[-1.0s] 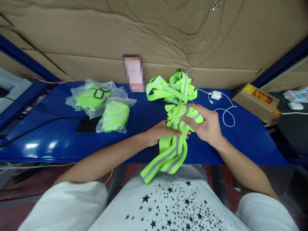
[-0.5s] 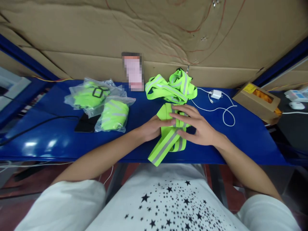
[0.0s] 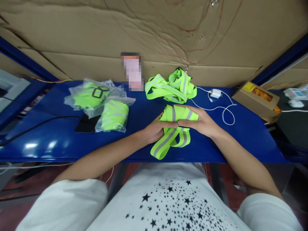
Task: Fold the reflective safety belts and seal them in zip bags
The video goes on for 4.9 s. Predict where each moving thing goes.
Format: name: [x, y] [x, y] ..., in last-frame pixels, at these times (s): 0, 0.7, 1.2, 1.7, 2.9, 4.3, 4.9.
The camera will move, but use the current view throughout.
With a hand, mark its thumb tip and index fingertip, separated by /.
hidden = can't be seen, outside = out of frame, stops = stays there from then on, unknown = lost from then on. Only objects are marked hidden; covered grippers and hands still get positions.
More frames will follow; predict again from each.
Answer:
neon reflective safety belt: [175, 124] [169, 118] [178, 118] [170, 115] [183, 114] [181, 114] [190, 105]
clear zip bag: hidden hidden hidden hidden hidden [75, 55] [183, 149]
left hand: [179, 126]/[180, 116] [174, 122]/[176, 111] [177, 129]/[176, 117] unknown
right hand: [178, 124]/[174, 106] [179, 128]/[167, 114] [176, 122]/[174, 109] [176, 126]/[164, 119] [181, 115]/[181, 107] [180, 114]/[180, 106] [189, 105]/[190, 100]

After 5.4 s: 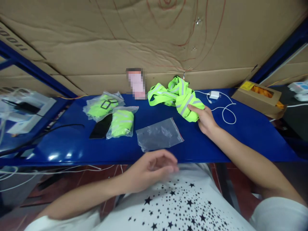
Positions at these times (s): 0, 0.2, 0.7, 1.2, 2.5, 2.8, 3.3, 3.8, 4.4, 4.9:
neon reflective safety belt: [189, 107] [191, 106] [184, 118] [184, 126] [173, 136] [176, 140] [173, 139] [170, 139] [171, 141] [169, 137]
clear zip bag: [159, 135] [159, 135] [151, 124] [155, 131] [158, 131] [161, 132] [171, 121] [167, 134] [168, 137] [167, 134]
left hand: [176, 162]/[178, 157] [180, 143]/[175, 114] [176, 128]/[171, 104] [181, 137]/[176, 107] [177, 135]/[179, 129] [181, 139]/[181, 135] [182, 130]/[188, 116] [169, 117]/[173, 111] [169, 119]/[172, 120] [161, 111]/[167, 112]
right hand: [188, 106]/[189, 101] [189, 105]/[190, 100] [182, 117]/[182, 110] [181, 127]/[179, 120] [173, 140]/[174, 137] [173, 148]/[170, 138] [176, 141]/[170, 132] [178, 124]/[176, 115] [178, 121]/[180, 115] [181, 115]/[185, 119]

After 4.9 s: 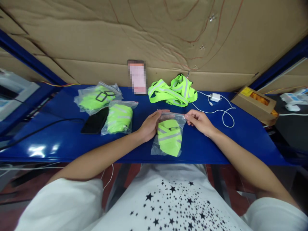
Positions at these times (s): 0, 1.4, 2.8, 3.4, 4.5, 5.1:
neon reflective safety belt: [169, 137] [175, 145] [178, 156] [179, 154] [148, 120] [148, 120]
clear zip bag: [168, 134] [174, 139] [177, 151] [178, 150] [148, 119] [148, 119]
left hand: [164, 110]/[169, 111] [175, 128]/[177, 113] [182, 140]/[185, 132] [183, 141]/[185, 133] [105, 100]/[105, 103] [83, 89]/[77, 88]
right hand: [184, 116]/[186, 120] [183, 122]/[185, 123] [179, 125]/[179, 127] [180, 121]/[180, 125] [179, 129]/[174, 125] [179, 128]/[175, 124]

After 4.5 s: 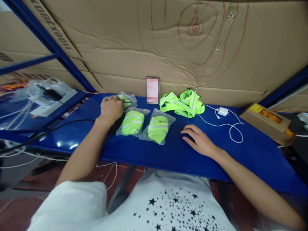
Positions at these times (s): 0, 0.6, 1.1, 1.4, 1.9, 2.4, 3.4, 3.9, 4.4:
clear zip bag: hidden [117, 94] [140, 108] [160, 120] [187, 145] [187, 152] [179, 143] stops
neon reflective safety belt: [177, 105] [177, 105] [177, 105] [175, 103] [188, 107] [209, 107] [213, 119] [217, 122] [219, 122]
left hand: [124, 107]/[123, 109] [110, 97]/[106, 96] unknown
right hand: [185, 138]/[180, 133] [185, 137]/[181, 133] [179, 115]/[179, 106] [172, 110]/[170, 100] [193, 101]/[188, 98] [220, 101]/[216, 100] [207, 119]/[210, 112] [216, 123]/[215, 117] [202, 125]/[207, 117]

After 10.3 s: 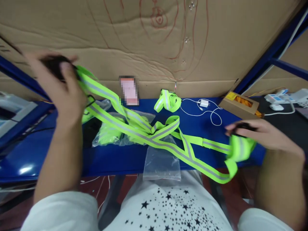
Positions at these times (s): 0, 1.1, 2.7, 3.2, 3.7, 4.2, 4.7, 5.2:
neon reflective safety belt: [166, 136] [175, 133] hidden hidden hidden [175, 122] [172, 121] [172, 116]
left hand: [63, 63]/[53, 48] [149, 122]/[151, 114] unknown
right hand: [233, 132]/[228, 131] [196, 133]/[198, 129] unknown

